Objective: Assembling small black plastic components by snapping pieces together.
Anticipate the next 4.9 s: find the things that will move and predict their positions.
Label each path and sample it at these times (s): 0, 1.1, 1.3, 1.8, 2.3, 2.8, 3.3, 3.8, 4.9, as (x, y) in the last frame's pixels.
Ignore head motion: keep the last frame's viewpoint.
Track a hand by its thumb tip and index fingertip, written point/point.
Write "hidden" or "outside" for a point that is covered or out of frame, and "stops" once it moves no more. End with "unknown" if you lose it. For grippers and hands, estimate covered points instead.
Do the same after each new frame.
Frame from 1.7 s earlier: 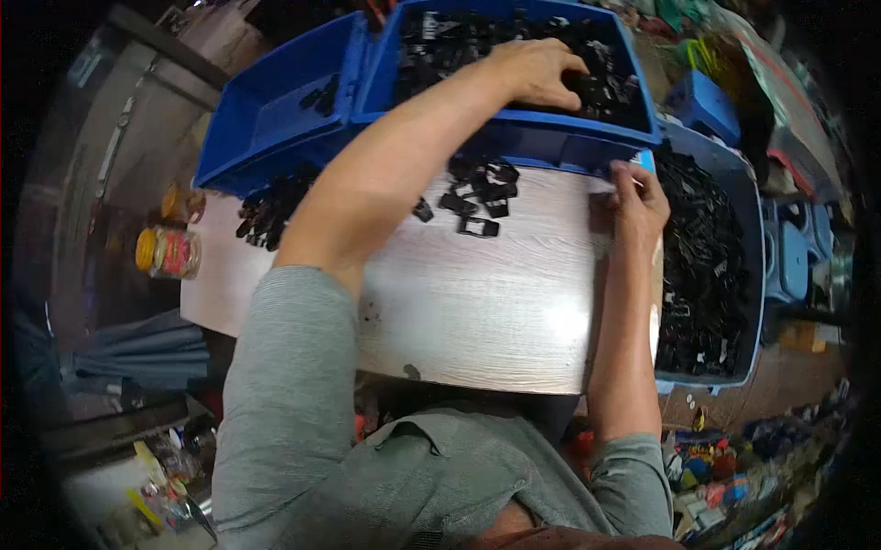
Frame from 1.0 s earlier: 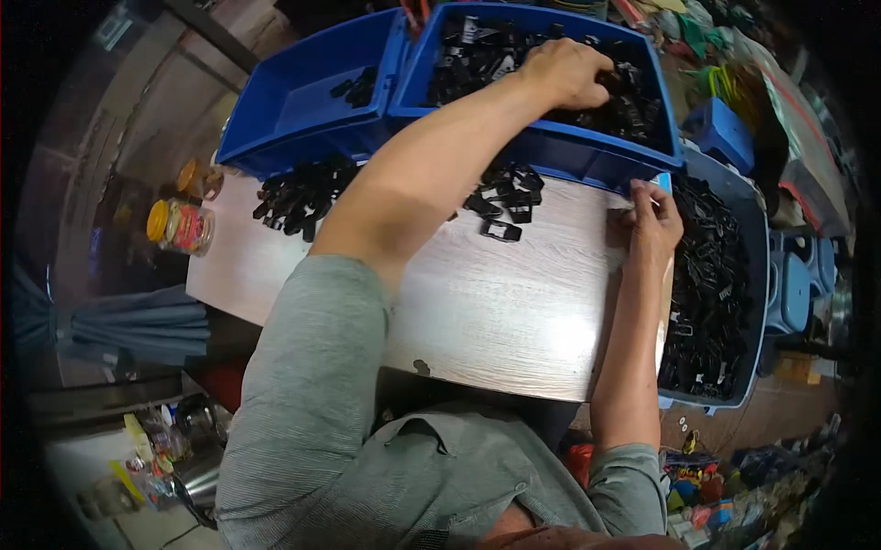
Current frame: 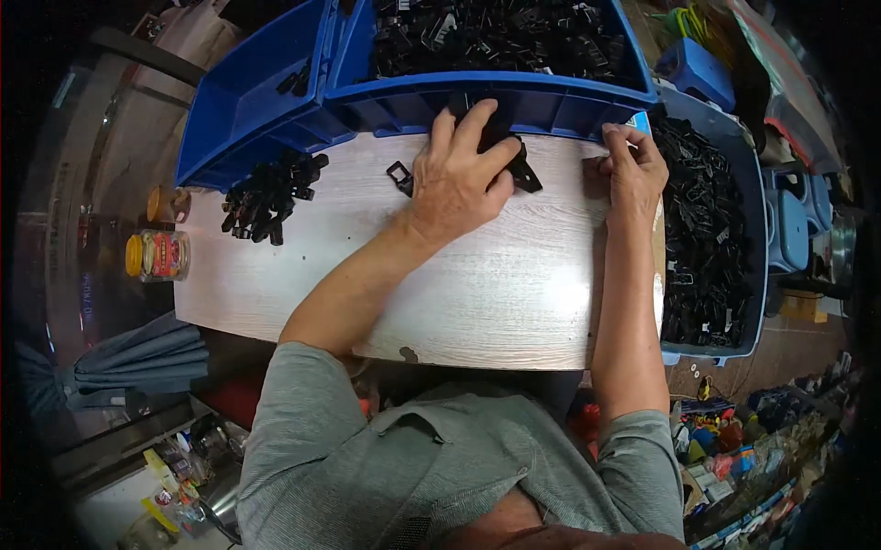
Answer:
small black plastic piece: hidden hidden hidden hidden hidden (549, 125) (570, 139) (566, 142) (532, 148)
left hand: (503, 171)/(513, 145) (462, 137)/(488, 113) (455, 136)/(479, 105) (455, 138)/(479, 107) (476, 143)/(512, 118) (516, 132)/(547, 111) (571, 145)/(575, 121) (503, 90)/(494, 61) (481, 63)/(474, 21)
right hand: (606, 124)/(610, 130) (606, 126)/(610, 131) (606, 126)/(608, 131) (601, 125)/(606, 130) (597, 126)/(601, 132) (576, 128)/(581, 125) (548, 145)/(543, 136) (548, 144)/(546, 152) (552, 142)/(550, 143)

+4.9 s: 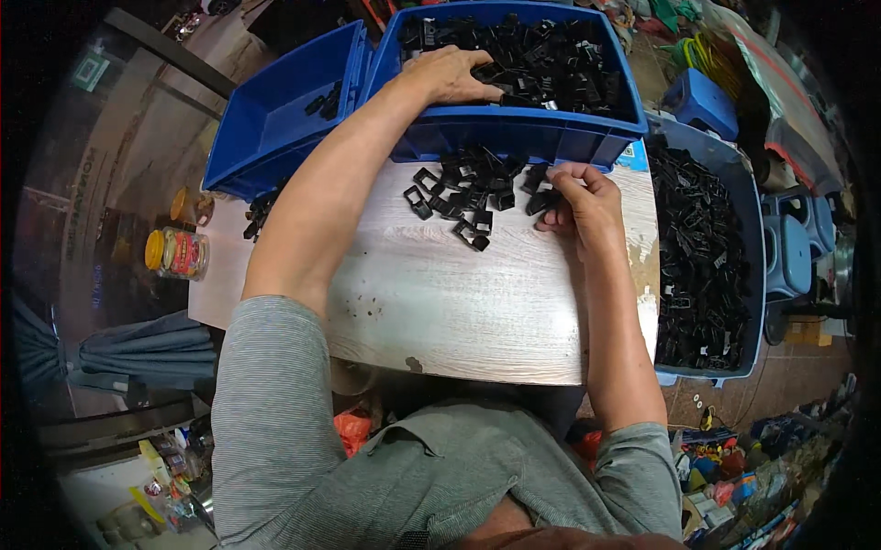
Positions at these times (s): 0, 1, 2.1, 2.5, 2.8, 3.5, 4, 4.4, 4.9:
handful of black plastic buckle frames: (482, 76) (470, 74) (489, 179) stops
handful of black plastic buckle frames: hidden hidden hidden hidden hidden (469, 49) (477, 50) (468, 41) (466, 91)
left hand: (492, 97)/(487, 56) (483, 96)/(492, 56) (470, 126)/(476, 95) (474, 45)/(448, 2) (480, 57)/(468, 19) (475, 55)/(475, 29) (486, 57)/(487, 32) (482, 43)/(481, 20) (464, 36)/(455, 7)
right hand: (553, 171)/(552, 173) (557, 169)/(552, 168) (577, 156)/(573, 160) (572, 155)/(567, 163) (580, 156)/(575, 164) (580, 155)/(576, 163) (579, 160)/(575, 167) (578, 160)/(575, 169) (582, 153)/(578, 165)

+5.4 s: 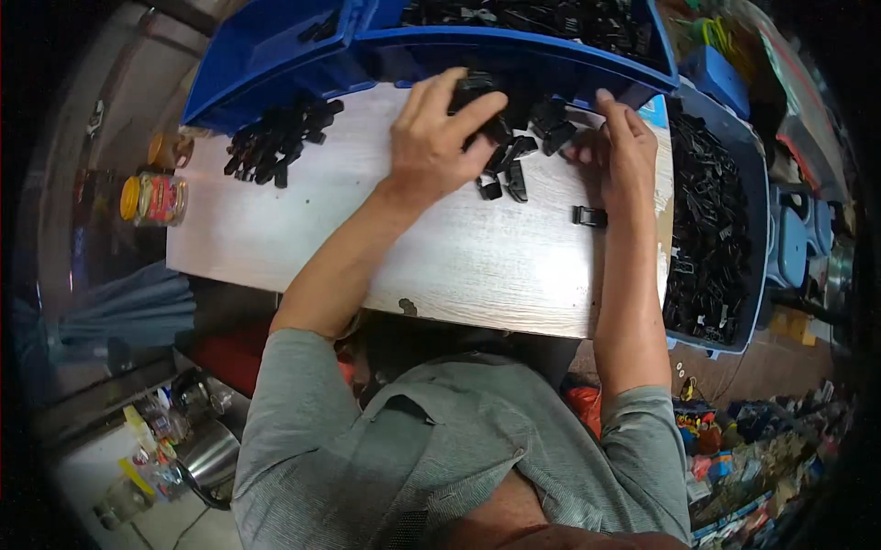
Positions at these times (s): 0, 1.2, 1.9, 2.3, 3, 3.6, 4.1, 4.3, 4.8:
handful of black plastic buckle frames: (476, 102) (457, 130) (457, 130) (457, 130) hidden hidden hidden hidden hidden
black plastic buckle frame: (589, 216) (589, 216) (589, 213) (559, 232) (469, 251) (447, 246) (448, 246) (452, 243) (461, 239)
black plastic insert: hidden hidden (320, 158) (320, 158) (320, 158) (322, 147) (319, 161) (383, 208) (439, 252)
left hand: (484, 124)/(504, 91) (294, 156)/(285, 152) (298, 152)/(294, 154) (428, 234)/(425, 206) (466, 230)/(474, 236) (344, 138)/(334, 125) (342, 166)/(344, 151) (383, 206)/(385, 183) (442, 243)/(458, 225)
right hand: (601, 94)/(595, 108) (615, 99)/(611, 99) (595, 216)/(606, 197) (577, 228)/(574, 230) (474, 245)/(480, 230) (456, 245)/(470, 230) (452, 242)/(468, 231) (457, 239)/(469, 229) (460, 241)/(472, 224)

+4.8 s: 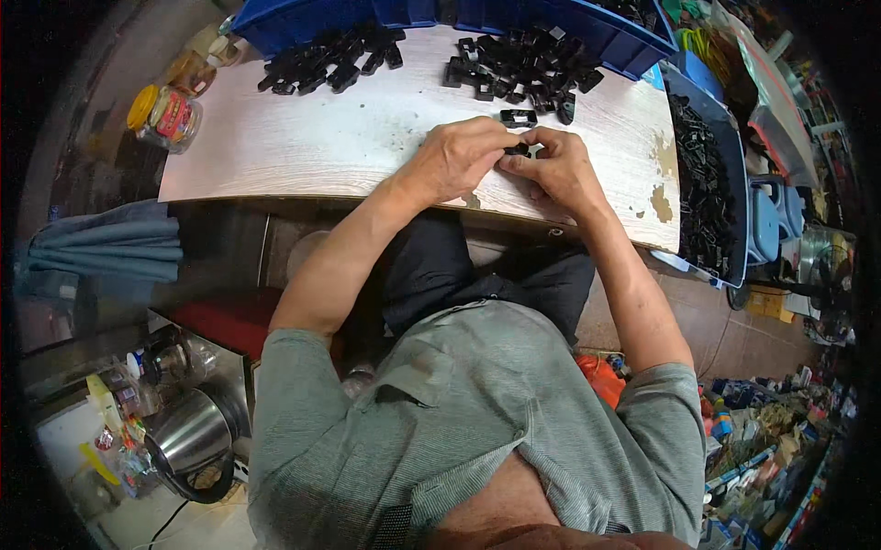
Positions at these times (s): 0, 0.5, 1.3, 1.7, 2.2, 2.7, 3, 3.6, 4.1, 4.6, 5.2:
black plastic buckle frame: (566, 109) (566, 109) (566, 109) (567, 112) (563, 130) (560, 137) (557, 155) (556, 156) (562, 159) (557, 160) (603, 135)
black plastic insert: hidden hidden (369, 76) (391, 77) (424, 92) (525, 123) (552, 151) (553, 155) (558, 161) (557, 157) (604, 132)
left hand: (498, 153)/(517, 134) (500, 159)/(522, 143) (368, 82)/(362, 69) (385, 83)/(384, 69) (413, 101)/(419, 85) (510, 132)/(516, 114) (536, 155)/(554, 145) (537, 156)/(557, 147) (533, 169)/(560, 152) (528, 168)/(551, 153) (381, 59)/(364, 47)
right hand: (507, 160)/(515, 149) (512, 162)/(517, 149) (623, 116)/(626, 125) (565, 110)/(572, 120) (565, 137)/(580, 129) (561, 154)/(567, 144) (554, 168)/(556, 149) (552, 173)/(556, 157) (550, 172)/(553, 159) (545, 167)/(551, 155) (610, 139)/(614, 144)

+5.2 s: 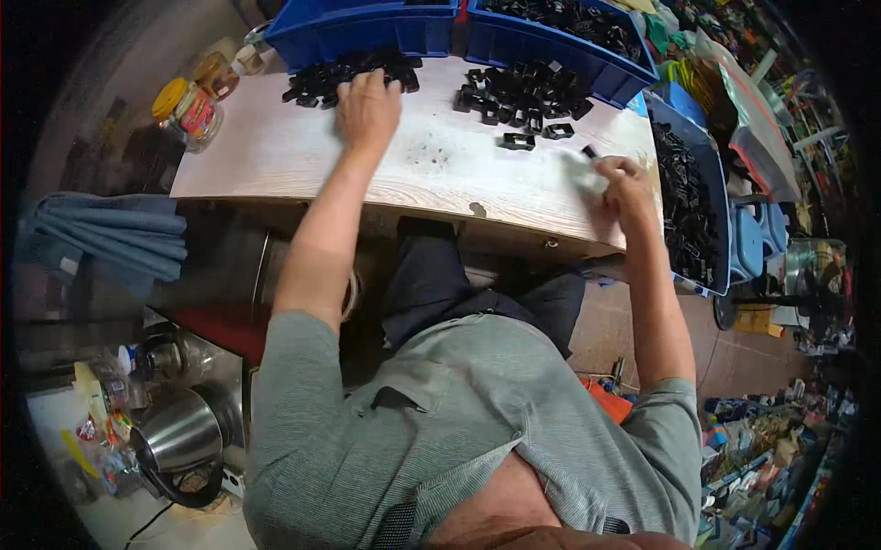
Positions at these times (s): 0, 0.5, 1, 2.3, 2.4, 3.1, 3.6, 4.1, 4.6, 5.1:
black plastic buckle frame: (518, 142) (518, 142) (509, 142) (503, 138) (503, 138) (500, 145) (498, 150) (494, 156) stops
black plastic insert: (388, 82) (403, 102) (495, 128) (501, 139) (500, 138) (499, 147) (499, 151) (495, 156) stops
left hand: (397, 84)/(382, 71) (401, 108)/(397, 91) (494, 134)/(486, 118) (493, 145)/(500, 133) (492, 145)/(499, 133) (479, 156)/(494, 144) (473, 162)/(493, 145) (465, 170)/(488, 151) (469, 166)/(485, 151) (473, 166)/(482, 149)
right hand: (597, 161)/(602, 165) (548, 154)/(557, 143) (511, 157)/(522, 150) (496, 156)/(506, 137) (496, 158)/(505, 140) (493, 161)/(502, 144) (489, 168)/(499, 150) (488, 171)/(493, 153) (486, 169)/(494, 151) (483, 176)/(492, 154)

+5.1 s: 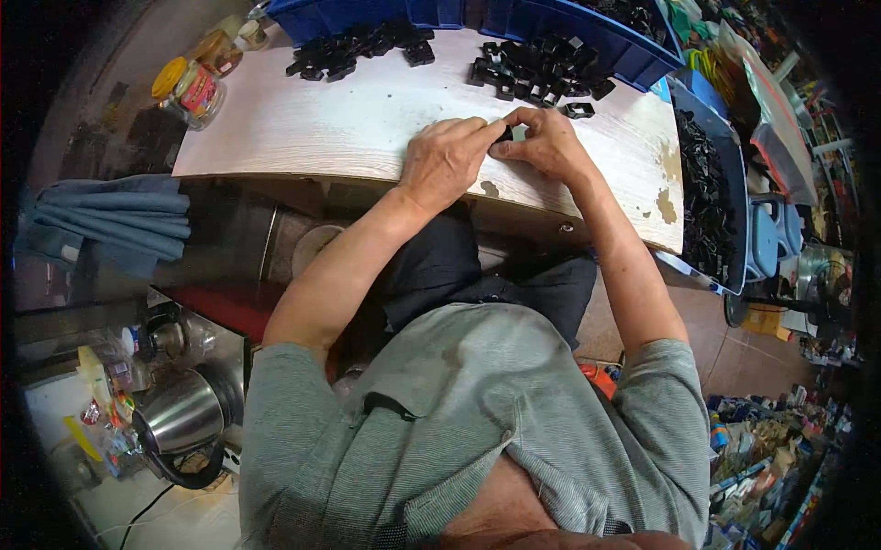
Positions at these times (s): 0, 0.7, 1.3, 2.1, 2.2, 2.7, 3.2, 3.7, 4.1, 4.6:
black plastic buckle frame: (578, 110) (578, 110) (578, 110) (563, 112) (550, 120) (538, 121) (541, 130) (552, 131) (550, 124) hidden
black plastic insert: hidden hidden (386, 83) (430, 95) (445, 103) (527, 109) (540, 129) (551, 136) (551, 128) hidden
left hand: (484, 143)/(494, 125) (425, 70)/(415, 56) (395, 86)/(388, 84) (429, 101)/(425, 80) (448, 107)/(440, 87) (516, 115)/(519, 98) (529, 128)/(545, 120) (528, 139)/(549, 128) (480, 81)/(485, 64) (490, 76)/(484, 62)
right hand: (494, 153)/(504, 131) (513, 139)/(527, 132) (667, 134)/(674, 133) (555, 122)/(574, 128) (546, 126)/(564, 138) (540, 129)/(549, 116) (538, 143)/(542, 130) (538, 145)/(543, 132) (550, 140)/(558, 134) (651, 127)/(651, 133)

